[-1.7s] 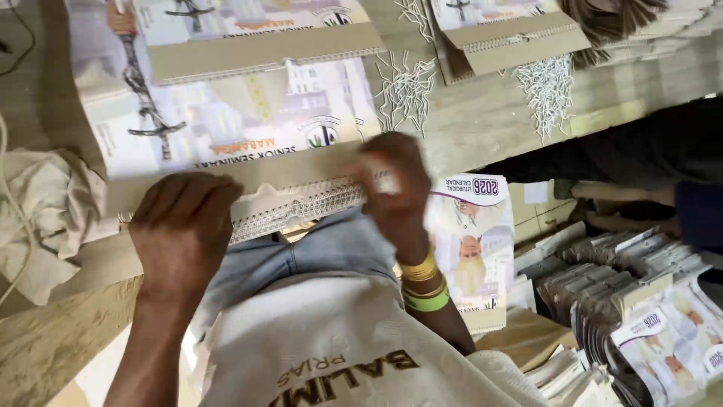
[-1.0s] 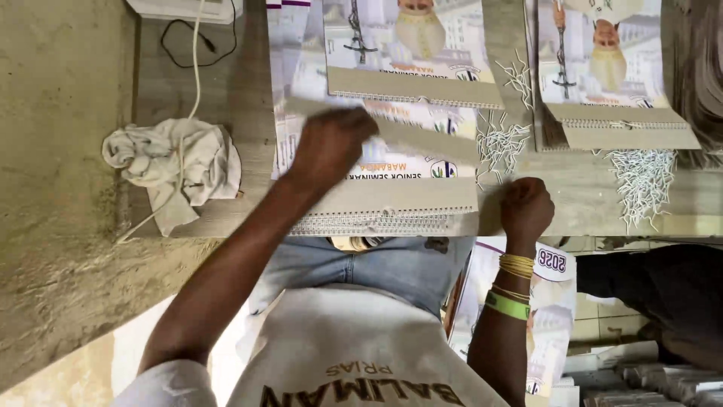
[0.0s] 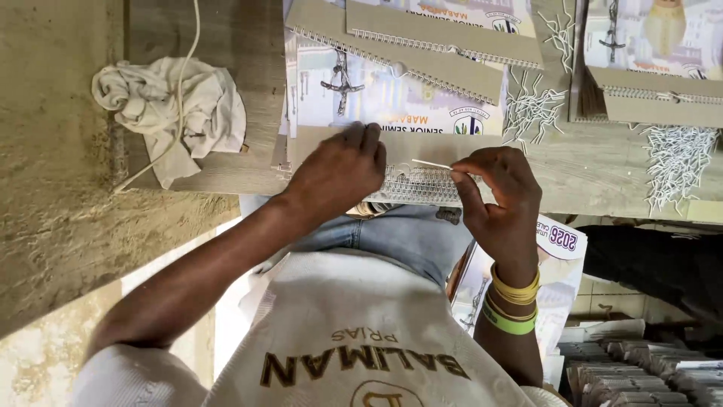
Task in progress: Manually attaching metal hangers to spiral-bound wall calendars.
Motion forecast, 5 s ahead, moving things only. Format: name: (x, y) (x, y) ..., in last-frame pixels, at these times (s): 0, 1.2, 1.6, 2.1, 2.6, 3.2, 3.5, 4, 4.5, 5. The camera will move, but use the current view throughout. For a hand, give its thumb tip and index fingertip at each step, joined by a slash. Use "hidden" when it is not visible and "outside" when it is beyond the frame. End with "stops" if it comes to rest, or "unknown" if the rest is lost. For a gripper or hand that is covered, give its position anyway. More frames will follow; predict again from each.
spiral-bound wall calendar: (395, 119) (393, 106) (392, 100) (392, 98) (382, 96) (428, 93) (414, 39) (394, 45) stops
spiral-bound wall calendar: hidden hidden hidden hidden hidden (423, 128) (423, 128) (423, 128) (422, 114) (427, 110)
white wire hanger: (435, 165) (384, 143) (419, 154) (425, 149) (400, 149) (437, 144) (418, 63) (399, 66) stops
white wire hanger: hidden hidden hidden hidden hidden hidden hidden (541, 140) (420, 155) (479, 156)
left hand: (362, 157)/(367, 154) (343, 130)/(346, 145) (398, 142)/(396, 157) (397, 134)/(399, 137) (418, 185)/(400, 167) (428, 123)/(437, 155) (409, 69)/(412, 78) (351, 162)/(364, 154) (359, 154)/(351, 163) (366, 141)/(360, 151)
right hand: (459, 167)/(455, 165) (397, 159)/(411, 144) (425, 146)/(424, 150) (425, 141)/(424, 144) (462, 151)/(471, 144) (506, 162)/(512, 166) (507, 165)/(512, 159) (536, 149)/(544, 140) (454, 149)/(450, 153) (539, 152)/(539, 153)

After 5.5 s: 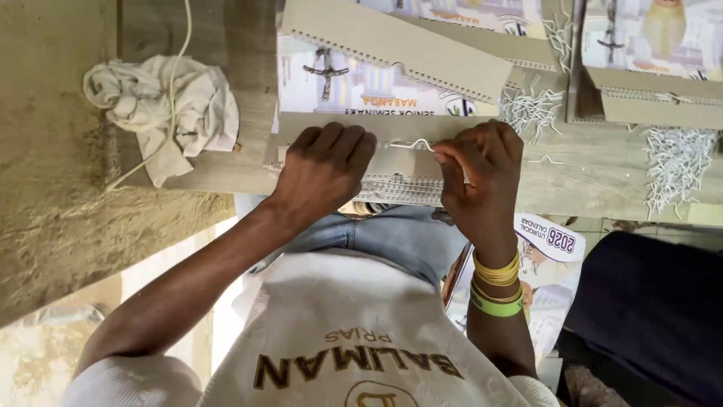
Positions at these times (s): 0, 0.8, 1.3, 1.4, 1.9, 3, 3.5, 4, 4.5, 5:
spiral-bound wall calendar: (390, 107) (364, 103) (369, 95) (366, 94) (357, 101) (342, 88) (402, 103) (411, 63) (418, 76) (418, 76)
spiral-bound wall calendar: hidden hidden hidden hidden hidden hidden hidden (422, 130) (422, 130) (390, 126)
white wire hanger: (416, 145) (386, 141) (407, 150) (407, 145) (405, 150) hidden hidden (429, 41) hidden hidden
white wire hanger: hidden hidden hidden hidden hidden hidden hidden hidden (470, 163) (414, 166)
left hand: (349, 145)/(356, 150) (343, 135)/(347, 141) (376, 142)/(379, 154) (382, 137)/(382, 154) (374, 135)/(382, 149) (406, 133)/(414, 126) (383, 140)/(379, 151) (387, 91)/(383, 95) (366, 175)/(377, 164) (361, 163)/(366, 166)
right hand: (444, 146)/(440, 149) (408, 142)/(402, 149) (412, 140)/(410, 141) (411, 139)/(407, 141) (406, 140)/(403, 146) (413, 142)/(416, 141) (542, 163)/(550, 155) (565, 156)/(564, 157) (491, 167)/(490, 167) (441, 165)/(437, 171)

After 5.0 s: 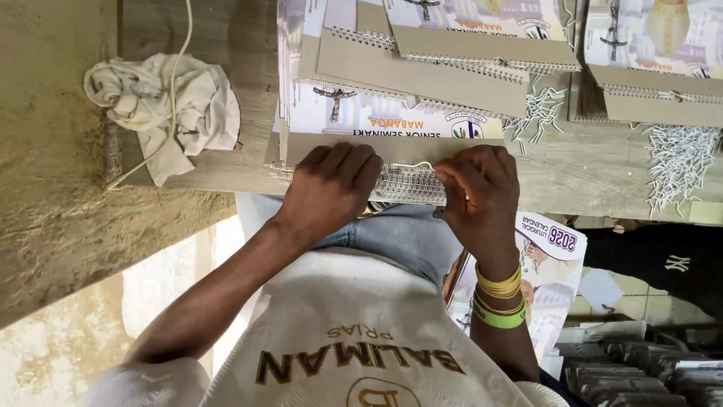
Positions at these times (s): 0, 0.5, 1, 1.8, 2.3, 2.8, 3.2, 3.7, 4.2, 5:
spiral-bound wall calendar: (393, 127) (376, 122) (378, 108) (379, 99) (395, 108) (391, 108) (389, 111) (381, 113) (397, 116) (401, 55)
white wire hanger: (416, 166) (387, 165) (404, 164) (410, 158) (407, 152) (412, 152) (408, 151) (404, 153) (401, 155) hidden
left hand: (362, 163)/(367, 166) (346, 156)/(350, 165) (381, 154)/(384, 164) (387, 141)/(388, 157) (389, 139)/(384, 155) (385, 138)/(386, 157) (382, 132)/(382, 154) (431, 147)/(425, 153) (385, 143)/(380, 153) (382, 68)/(387, 70)
right hand: (443, 165)/(439, 171) (407, 166)/(404, 172) (407, 156)/(407, 160) (412, 150)/(411, 156) (416, 140)/(411, 150) (416, 142)/(415, 153) (413, 143)/(412, 153) (413, 143)/(421, 149) (496, 172)/(502, 163) (500, 163)/(501, 161)

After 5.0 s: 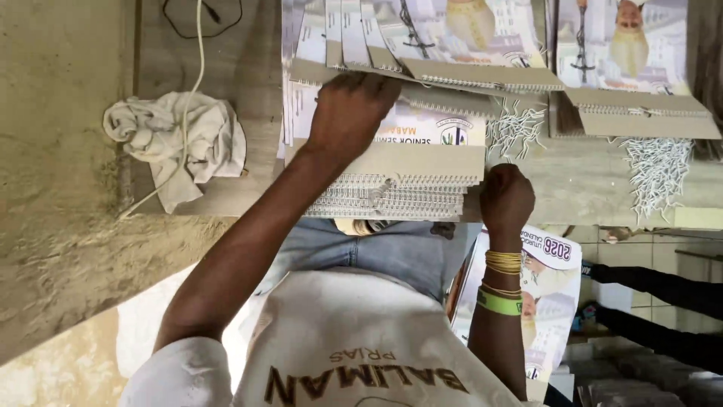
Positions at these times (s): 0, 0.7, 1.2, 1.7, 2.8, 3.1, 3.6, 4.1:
spiral-bound wall calendar: (395, 88) (421, 102) stops
spiral-bound wall calendar: (401, 145) (382, 134) (382, 134) (381, 136) (383, 129) stops
white wire hanger: hidden (436, 156) (404, 168) (403, 167) (415, 164) (415, 163) (424, 161) (425, 162)
left hand: (378, 99)/(383, 101) (356, 162)/(356, 172) (362, 159)/(361, 168) (363, 161)/(363, 164) (398, 154)/(393, 168) (394, 155)/(394, 173) (408, 144)/(400, 156) (405, 154)/(412, 160)
right hand: (491, 181)/(492, 179) (456, 159)/(447, 152) (423, 169)/(423, 172) (426, 164)/(422, 173) (413, 155)/(414, 160) (420, 152)/(414, 160) (422, 152)/(422, 157) (425, 154)/(427, 160)

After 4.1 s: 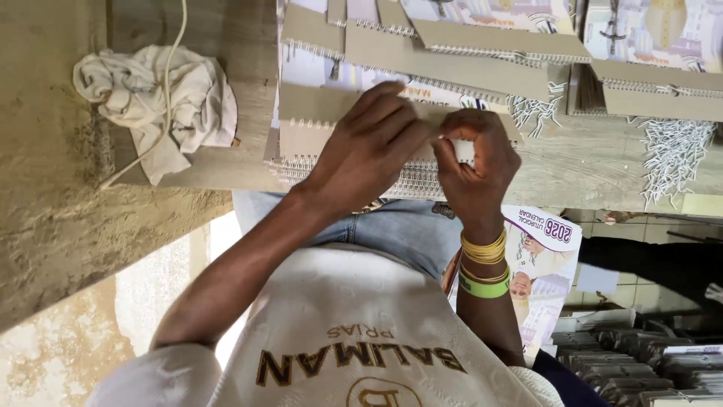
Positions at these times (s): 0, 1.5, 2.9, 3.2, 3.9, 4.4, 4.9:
spiral-bound wall calendar: (393, 96) (393, 96) (434, 60) (449, 65) stops
spiral-bound wall calendar: hidden hidden (421, 117) (421, 117) (394, 106) stops
white wire hanger: (441, 137) (416, 131) hidden hidden (428, 82) stops
white wire hanger: hidden hidden hidden hidden (445, 135) (403, 149) (389, 152)
left hand: (420, 127)/(429, 134) (412, 127)/(400, 125) (407, 61)/(414, 61) (411, 124)/(416, 112) (365, 141)/(367, 149) (365, 141)/(369, 147) (373, 135)/(369, 142)
right hand: (441, 127)/(444, 134) (425, 124)/(442, 134) (527, 147)/(523, 148) (542, 152)/(542, 149) (470, 136)/(465, 135) (423, 150)/(425, 153) (396, 146)/(395, 153)

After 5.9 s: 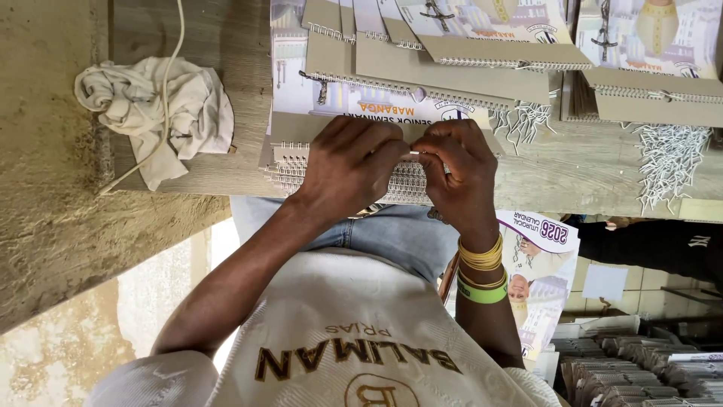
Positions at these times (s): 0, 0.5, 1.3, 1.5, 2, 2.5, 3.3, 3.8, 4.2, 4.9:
spiral-bound wall calendar: (382, 113) (380, 114) (379, 111) (380, 110) (377, 111) (375, 117) (412, 103) (391, 102) (424, 105) (426, 88)
spiral-bound wall calendar: (491, 23) (491, 23) (491, 23) (491, 23) (491, 23) (491, 23) (491, 23) (491, 23) (491, 23) outside
white wire hanger: (412, 153) (414, 152) (410, 148) (414, 148) (415, 151) (417, 143) (420, 131) (394, 134) (411, 134) (437, 133)
left hand: (391, 137)/(396, 152) (385, 142)/(394, 158) (396, 133)/(393, 145) (398, 131)/(393, 142) (414, 144)/(412, 129) (358, 139)/(359, 142) (377, 114)/(389, 115) (358, 109)/(372, 115) (446, 136)/(433, 129) (431, 15)/(453, 8)
right hand: (416, 143)/(414, 150) (418, 142)/(414, 147) (414, 143)/(419, 139) (415, 141)/(421, 146) (416, 143)/(424, 145) (422, 156)/(434, 144) (512, 145)/(514, 148) (513, 143)/(523, 145) (445, 137)/(448, 153) (449, 111)/(460, 128)

